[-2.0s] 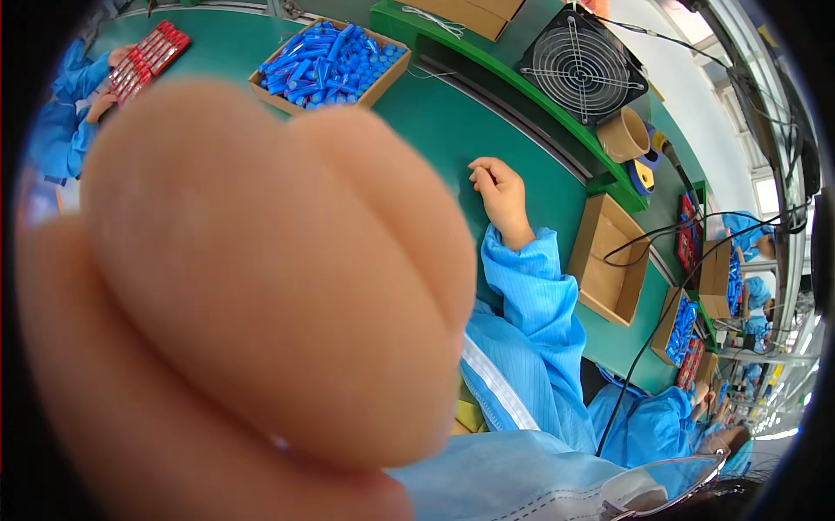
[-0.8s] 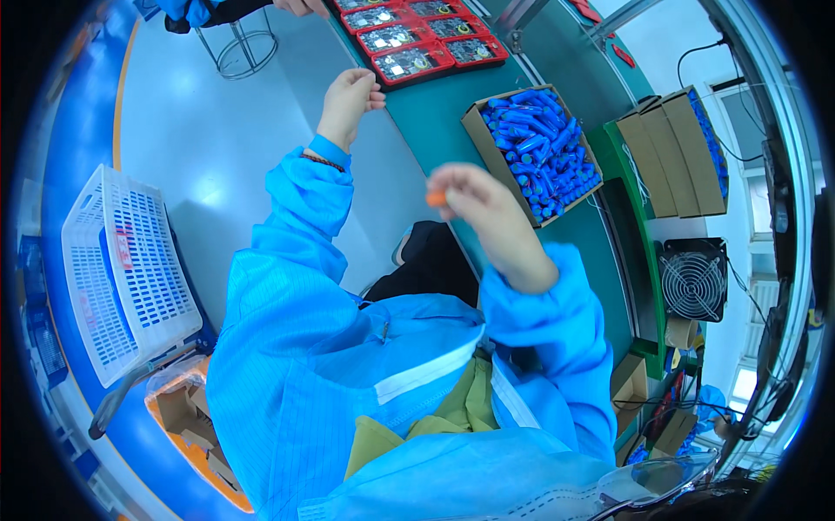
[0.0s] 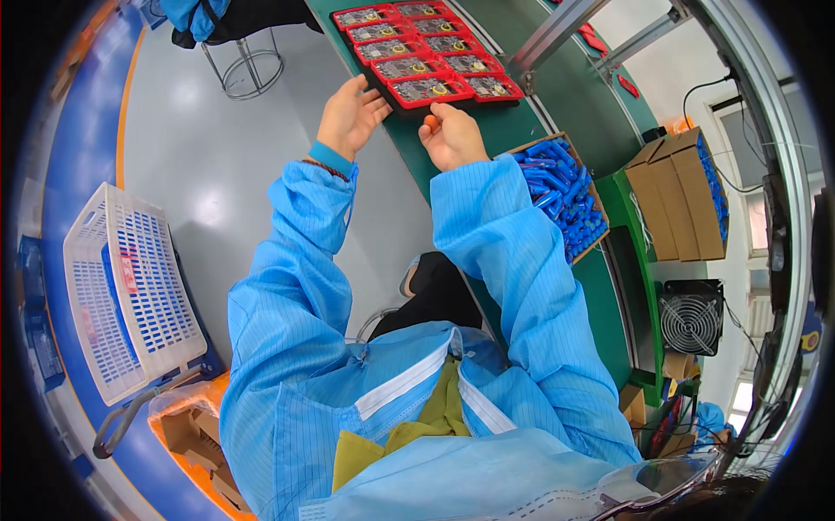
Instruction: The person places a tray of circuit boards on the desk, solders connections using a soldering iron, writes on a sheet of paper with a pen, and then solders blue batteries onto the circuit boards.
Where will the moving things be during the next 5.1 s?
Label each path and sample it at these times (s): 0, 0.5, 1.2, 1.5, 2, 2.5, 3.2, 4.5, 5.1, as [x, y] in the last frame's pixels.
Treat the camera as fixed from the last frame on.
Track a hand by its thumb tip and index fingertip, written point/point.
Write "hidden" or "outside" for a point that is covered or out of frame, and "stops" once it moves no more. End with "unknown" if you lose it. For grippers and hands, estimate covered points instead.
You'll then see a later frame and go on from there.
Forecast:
black tray of red-cased circuit boards: [424, 53] [437, 97] [552, 320] [573, 393] [577, 367] [554, 343] [553, 350] [567, 358] [567, 358]
thin silver solder wire: [608, 256] [608, 256] [608, 256] [608, 256] [608, 256] [608, 256] [592, 245] [613, 360] [587, 329]
left hand: [362, 73]/[377, 76] [314, 56]/[347, 43] [357, 119]/[425, 136] [496, 245]/[525, 260] [524, 373]/[543, 343] [537, 342]/[518, 341] [618, 280]/[616, 274] [609, 363]/[611, 363] [590, 339]/[594, 341]
right hand: [434, 103]/[436, 105] [487, 166]/[493, 152] [602, 388]/[592, 334] [622, 432]/[611, 399] [639, 388]/[633, 361] [629, 355]/[639, 353] [626, 349]/[629, 341] [619, 395]/[619, 399] [693, 413]/[693, 402]

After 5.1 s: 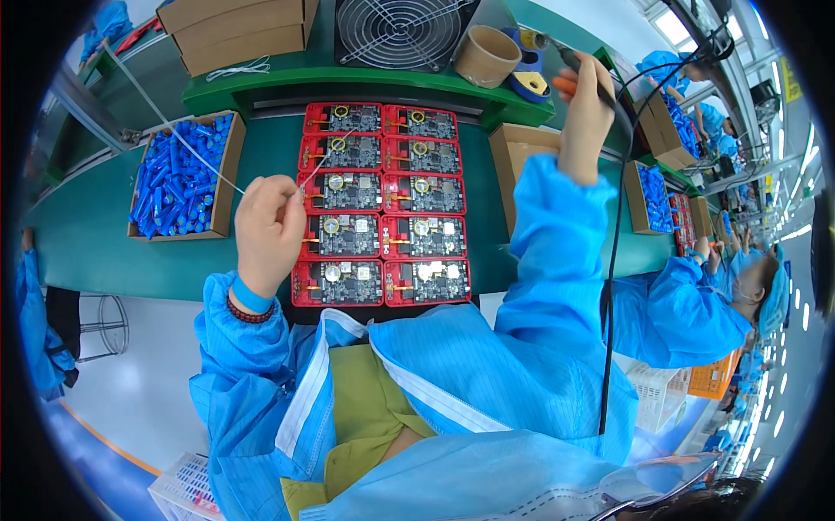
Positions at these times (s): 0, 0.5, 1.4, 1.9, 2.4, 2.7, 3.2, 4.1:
black soldering iron: [590, 78] [550, 140] [371, 296] [355, 292] stops
thin silver solder wire: [295, 190] [268, 245] [259, 313] [263, 307] [265, 303] [265, 303] [267, 303] [272, 299]
left hand: [297, 196]/[297, 194] [271, 247]/[269, 246] [269, 314]/[265, 314] [273, 308]/[270, 311] [274, 304]/[270, 308] [274, 305]/[271, 308] [279, 304]/[275, 305] [281, 302]/[278, 301]
right hand: [583, 67]/[571, 59] [586, 155]/[560, 128] [398, 304]/[391, 281] [379, 299]/[375, 276] stops

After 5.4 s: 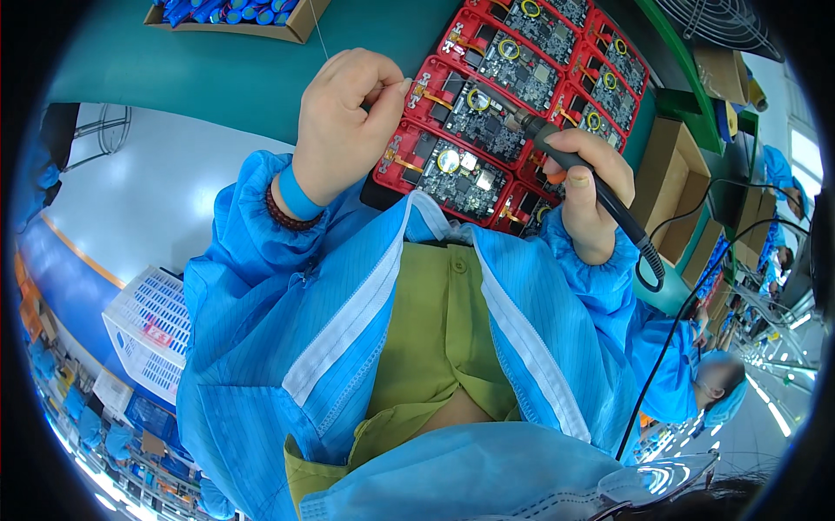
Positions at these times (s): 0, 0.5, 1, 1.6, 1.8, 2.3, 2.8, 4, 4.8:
black soldering iron: [573, 162] [587, 164] [616, 120] [598, 109] [597, 111] [594, 115] [642, 74] [615, 66] [638, 28]
thin silver solder wire: [407, 81] [418, 80] [460, 20] [455, 24] [457, 23] [464, 27] outside outside outside
left hand: [400, 88]/[393, 89] [410, 83]/[403, 85] [451, 19]/[444, 15] [444, 25]/[437, 24] [448, 24]/[440, 21] [452, 25]/[447, 23] outside outside outside
right hand: [560, 169]/[551, 140] [593, 184]/[575, 145] [610, 118]/[596, 91] [584, 103]/[575, 84] unknown

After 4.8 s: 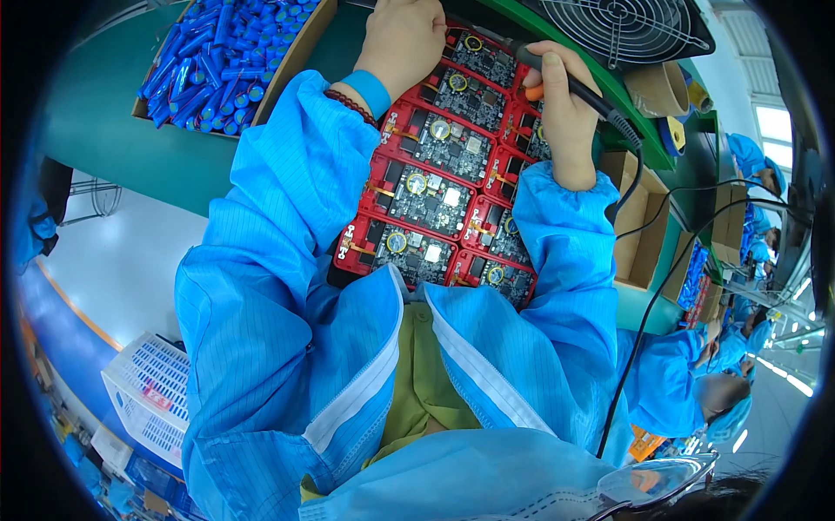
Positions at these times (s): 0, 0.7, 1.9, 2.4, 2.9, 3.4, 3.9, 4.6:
black soldering iron: [558, 76] [548, 75] [568, 141] [564, 190] [629, 189] [624, 165] [608, 152] [600, 148]
thin silver solder wire: [447, 27] [443, 27] [466, 93] [509, 185] [493, 138] [507, 74] [504, 71] [512, 69]
left hand: [436, 22]/[436, 24] [435, 25]/[433, 26] [456, 96]/[449, 90] [498, 185]/[498, 178] [491, 138]/[483, 133] [500, 68]/[495, 62] [499, 63]/[492, 58] [509, 64]/[502, 62]
right hand: [547, 56]/[531, 47] [529, 58]/[518, 51] [547, 129]/[541, 108] [530, 187]/[542, 157] [615, 167]/[610, 152] [616, 144]/[605, 133] [600, 128]/[586, 116] [588, 125]/[580, 116]

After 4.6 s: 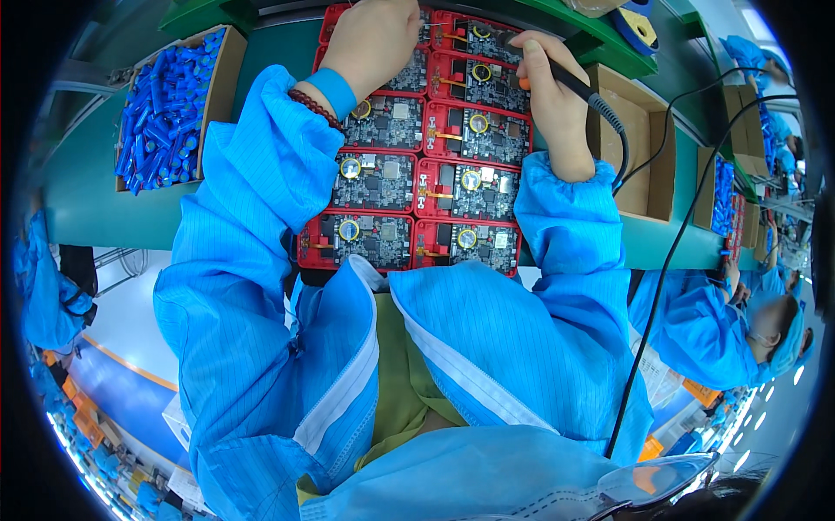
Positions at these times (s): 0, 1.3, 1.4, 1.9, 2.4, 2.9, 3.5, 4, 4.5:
black soldering iron: [549, 68] [571, 121] [565, 119] [558, 112] [555, 111] [556, 112] [570, 120] [563, 182] [554, 175]
thin silver solder wire: [423, 22] [426, 64] [429, 67] [425, 64] [431, 62] [436, 57] [437, 59] [435, 114] [435, 110]
left hand: [416, 18]/[409, 20] [416, 59]/[411, 53] [417, 62]/[413, 56] [416, 58]/[412, 53] [422, 57]/[417, 51] [430, 53]/[420, 53] [433, 57]/[426, 53] [427, 110]/[424, 103] [427, 108]/[424, 101]
right hand: [524, 46]/[515, 42] [556, 97]/[539, 90] [551, 98]/[535, 92] [542, 95]/[526, 86] [539, 95]/[525, 87] [541, 97]/[527, 87] [555, 103]/[541, 93] [548, 168]/[535, 159] [535, 161]/[525, 151]

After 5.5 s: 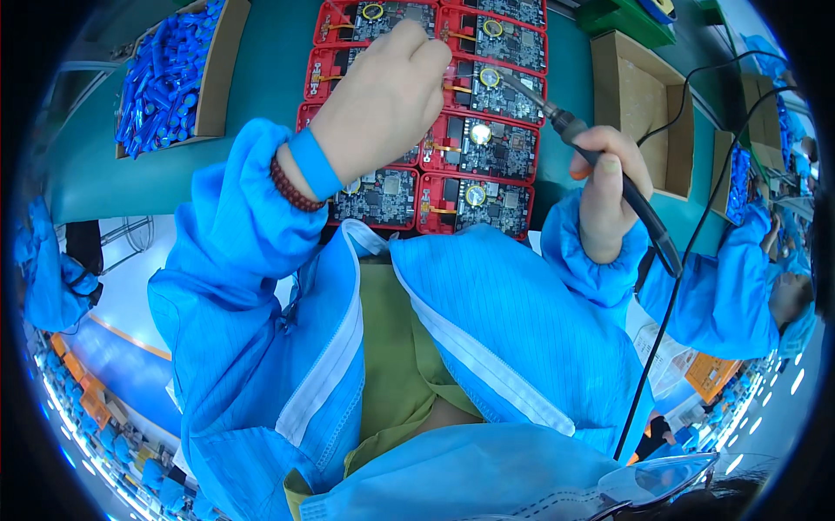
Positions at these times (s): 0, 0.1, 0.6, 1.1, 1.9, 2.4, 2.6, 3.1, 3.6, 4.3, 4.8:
black soldering iron: [604, 165] [606, 183] [573, 206] [562, 198] [580, 208] [582, 278] [569, 273] [558, 261] [557, 260] [551, 260] [611, 207]
thin silver solder wire: [447, 79] [447, 92] [442, 126] [445, 115] [457, 112] [444, 200] [439, 193] [443, 184] [449, 182] [458, 184] [327, 106]
left hand: [438, 76]/[439, 68] [434, 91]/[436, 82] [432, 123]/[431, 117] [433, 120]/[435, 109] [444, 122]/[443, 112] [430, 203]/[434, 198] [430, 197]/[432, 190] [432, 186]/[433, 179] [436, 186]/[438, 179] [441, 191]/[444, 182] [322, 111]/[318, 103]
right hand: [592, 153]/[577, 140] [599, 176]/[581, 159] [553, 195]/[545, 184] [540, 186]/[534, 176] [563, 198]/[552, 185] [575, 283]/[562, 259] [556, 275]/[549, 256] [537, 256]/[532, 243] [536, 257]/[533, 242] [533, 258]/[529, 244] [621, 233]/[603, 188]

